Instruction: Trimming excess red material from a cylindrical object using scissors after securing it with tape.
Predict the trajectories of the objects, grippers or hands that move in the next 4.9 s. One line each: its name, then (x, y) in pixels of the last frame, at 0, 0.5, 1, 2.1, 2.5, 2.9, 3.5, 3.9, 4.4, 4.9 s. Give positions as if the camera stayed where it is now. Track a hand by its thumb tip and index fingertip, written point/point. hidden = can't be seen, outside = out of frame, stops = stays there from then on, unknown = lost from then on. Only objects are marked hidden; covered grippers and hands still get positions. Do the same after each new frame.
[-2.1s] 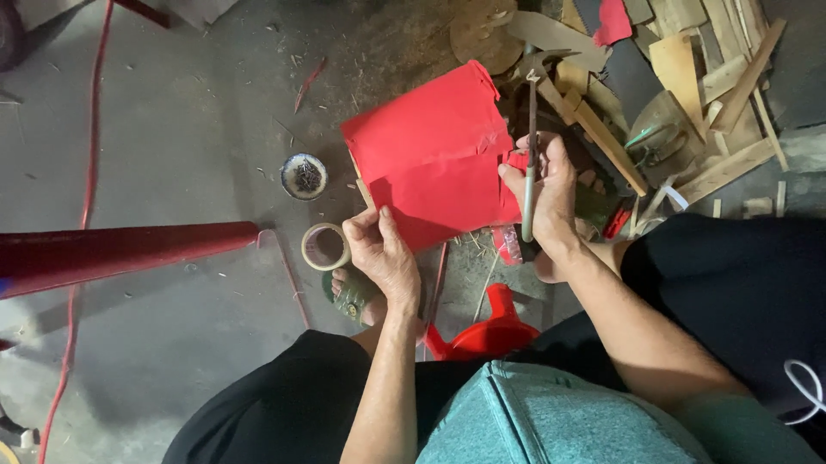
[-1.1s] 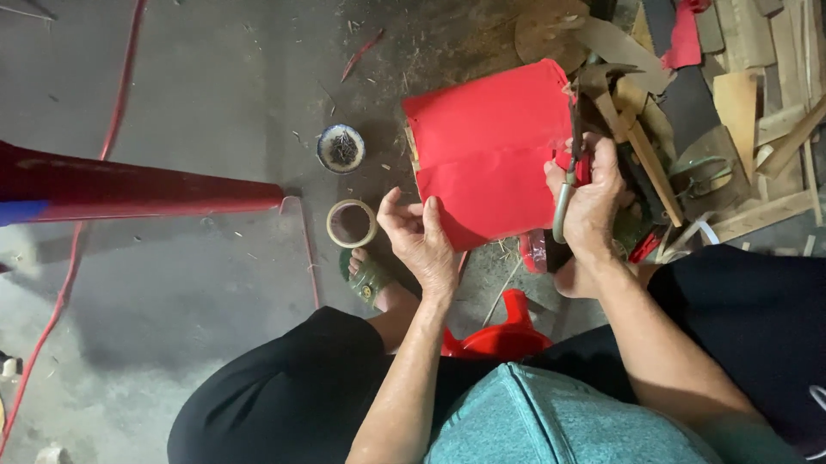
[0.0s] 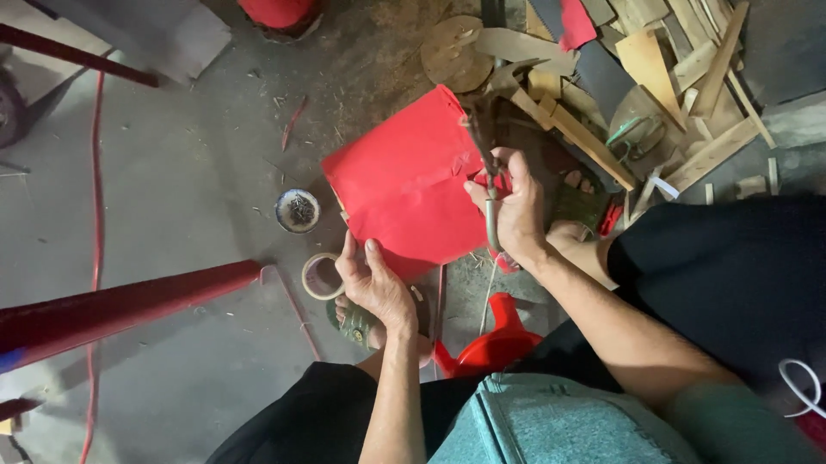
large scissors with pale green handles: (489, 180) (462, 173) (462, 165) (472, 160) (501, 165) (486, 169) (473, 167) stops
left hand: (370, 236)/(346, 227) (377, 244)/(346, 244) (393, 258)/(386, 265) (383, 247)/(378, 222) (400, 234)/(379, 221) (399, 233)/(379, 222) (391, 237)/(377, 223) (391, 236)/(328, 238) (385, 236)/(361, 247) (380, 240)/(367, 248)
right hand: (466, 190)/(488, 162) (453, 184)/(452, 157) (455, 181)/(456, 153) (461, 175)/(468, 143) (478, 174)/(499, 142) (466, 184)/(482, 157) (458, 181)/(472, 154) stops

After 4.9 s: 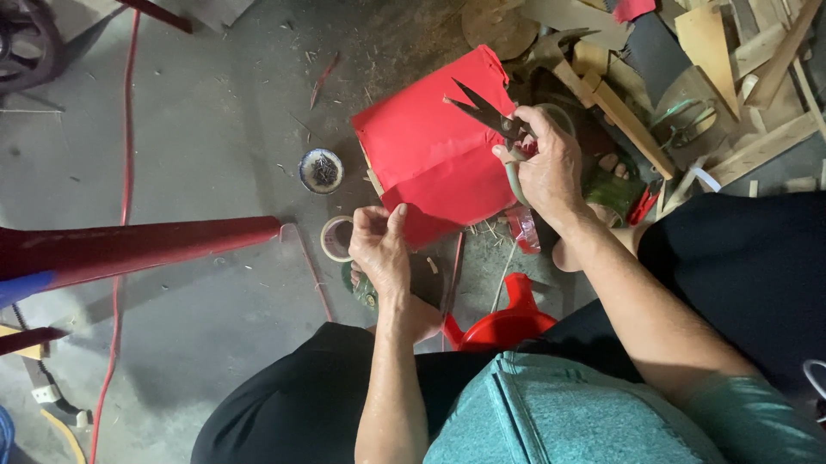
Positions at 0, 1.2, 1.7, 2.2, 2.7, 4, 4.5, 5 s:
large scissors with pale green handles: (510, 131) (515, 131) (515, 130) (561, 123) (611, 143) (521, 306) (518, 292) (513, 297)
red sheet with fringed edge: (447, 188) (463, 193) (467, 193) (454, 208) (417, 145) (474, 152) (394, 148) (422, 158)
left hand: (404, 205)/(390, 212) (411, 227)/(416, 238) (429, 233)/(429, 235) (388, 233)/(379, 239) (371, 229)/(359, 229) (465, 210)/(445, 195) (440, 205)/(425, 203) (446, 214)/(423, 206)
right hand: (493, 148)/(510, 116) (496, 149)/(513, 117) (494, 150)/(513, 116) (526, 129)/(550, 102) (601, 141)/(575, 138) (503, 334)/(485, 266) (509, 321)/(492, 272) (481, 322)/(484, 263)

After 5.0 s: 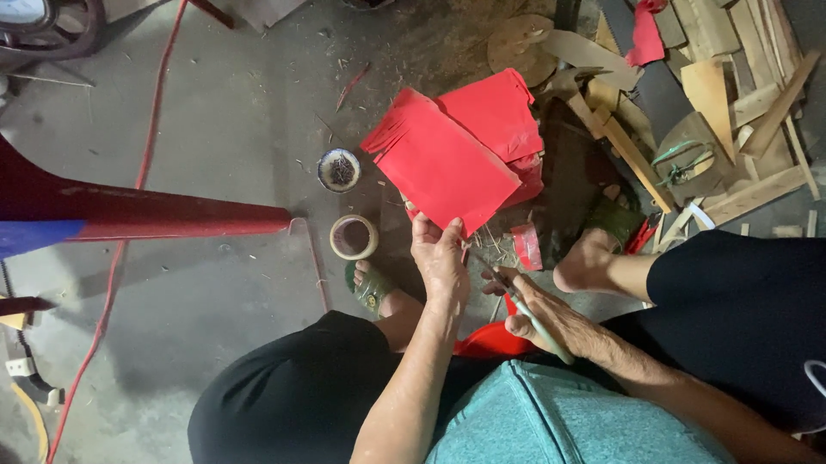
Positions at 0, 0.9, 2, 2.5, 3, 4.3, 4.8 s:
large scissors with pale green handles: (516, 299) (520, 286) (528, 276) (524, 275) (519, 274) stops
red sheet with fringed edge: (441, 161) (436, 156) (455, 166) (455, 169) (453, 170) (447, 169) (455, 179)
left hand: (458, 216)/(438, 206) (442, 206)/(430, 193) (470, 224)/(447, 201) (467, 231)/(445, 211) (467, 229)/(444, 219) (467, 226)/(440, 211) (484, 234)/(456, 217)
right hand: (485, 318)/(490, 267) (502, 299)/(496, 281) (510, 295)/(508, 274) (507, 295)/(511, 278) (504, 296)/(514, 285) (497, 293)/(524, 291) (493, 290)/(502, 256)

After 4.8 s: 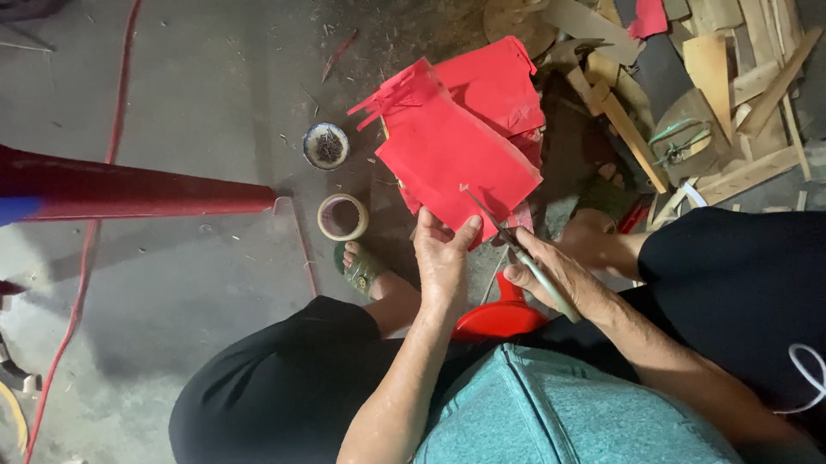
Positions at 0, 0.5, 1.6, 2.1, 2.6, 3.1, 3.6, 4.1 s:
red sheet with fringed edge: (454, 155) (453, 162) (451, 167) (467, 159) (467, 160) (462, 169) (473, 178) (474, 175)
left hand: (485, 214)/(455, 196) (460, 206)/(451, 204) (453, 196)/(450, 194) (472, 210)/(466, 209) (478, 209)/(473, 209) (440, 192)/(442, 193) (471, 198)/(471, 208) (469, 200)/(470, 208)
right hand: (492, 273)/(500, 237) (504, 276)/(508, 259) (497, 277)/(527, 272) (500, 275)/(501, 246) (501, 274)/(512, 260) (499, 277)/(525, 267) (486, 281)/(492, 234) (491, 278)/(500, 251)

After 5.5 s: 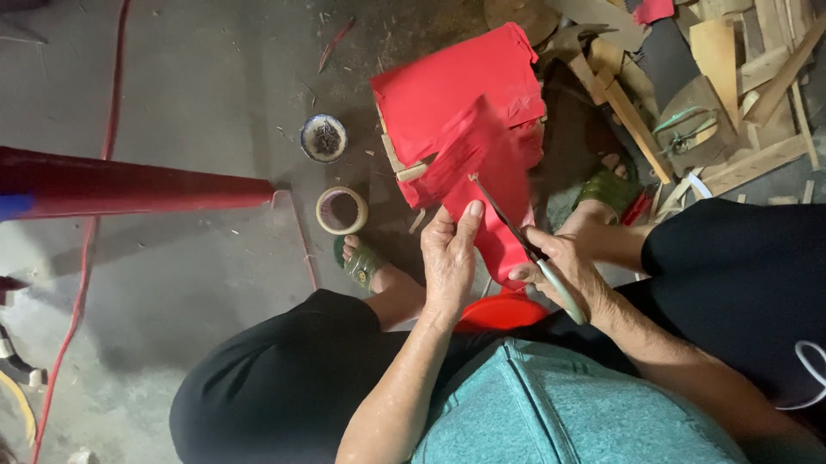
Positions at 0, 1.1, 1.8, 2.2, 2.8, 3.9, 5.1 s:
large scissors with pale green handles: (533, 254) (651, 182) (690, 121) stops
red sheet with fringed edge: (483, 180) (673, 38) (681, 53) stops
narrow red strip: hidden (629, 155) (493, 163) (433, 145) (444, 166) (455, 145) (452, 147)
left hand: (480, 194)/(488, 201) (659, 121)/(651, 125) (448, 152)/(438, 146) (396, 148)/(379, 141) (395, 172)/(393, 177) (407, 164)/(389, 171) (413, 160)/(384, 136)
right hand: (508, 265)/(508, 224) (635, 182)/(638, 161) (668, 127)/(689, 97) (586, 34)/(561, 37) (490, 157)/(488, 139) (504, 129)/(518, 108) (465, 146)/(455, 134)

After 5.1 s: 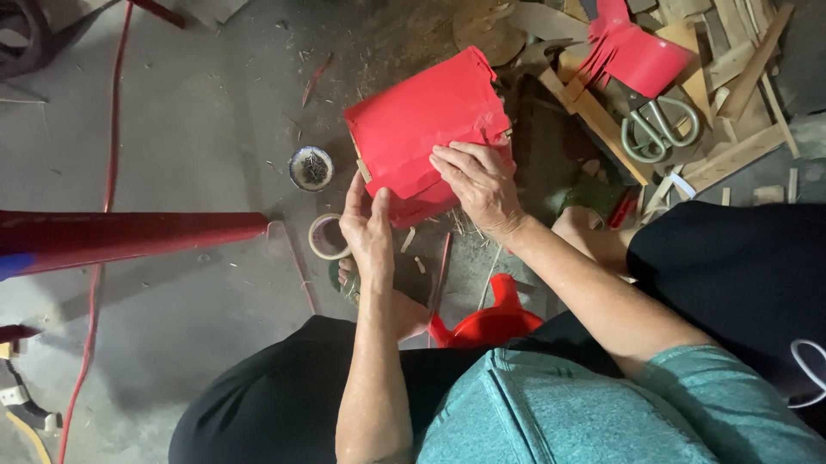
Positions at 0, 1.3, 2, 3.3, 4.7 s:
narrow red strip: (426, 171) (427, 168) (423, 165) (428, 172) (447, 156)
left hand: (391, 187)/(362, 166) (390, 183)/(364, 163) (372, 181)/(365, 183) (378, 193)/(364, 196) (433, 179)/(438, 155)
right hand: (438, 169)/(427, 160) (457, 156)/(466, 127) (453, 137)/(456, 133) (466, 144)/(481, 140) (492, 120)/(482, 117)

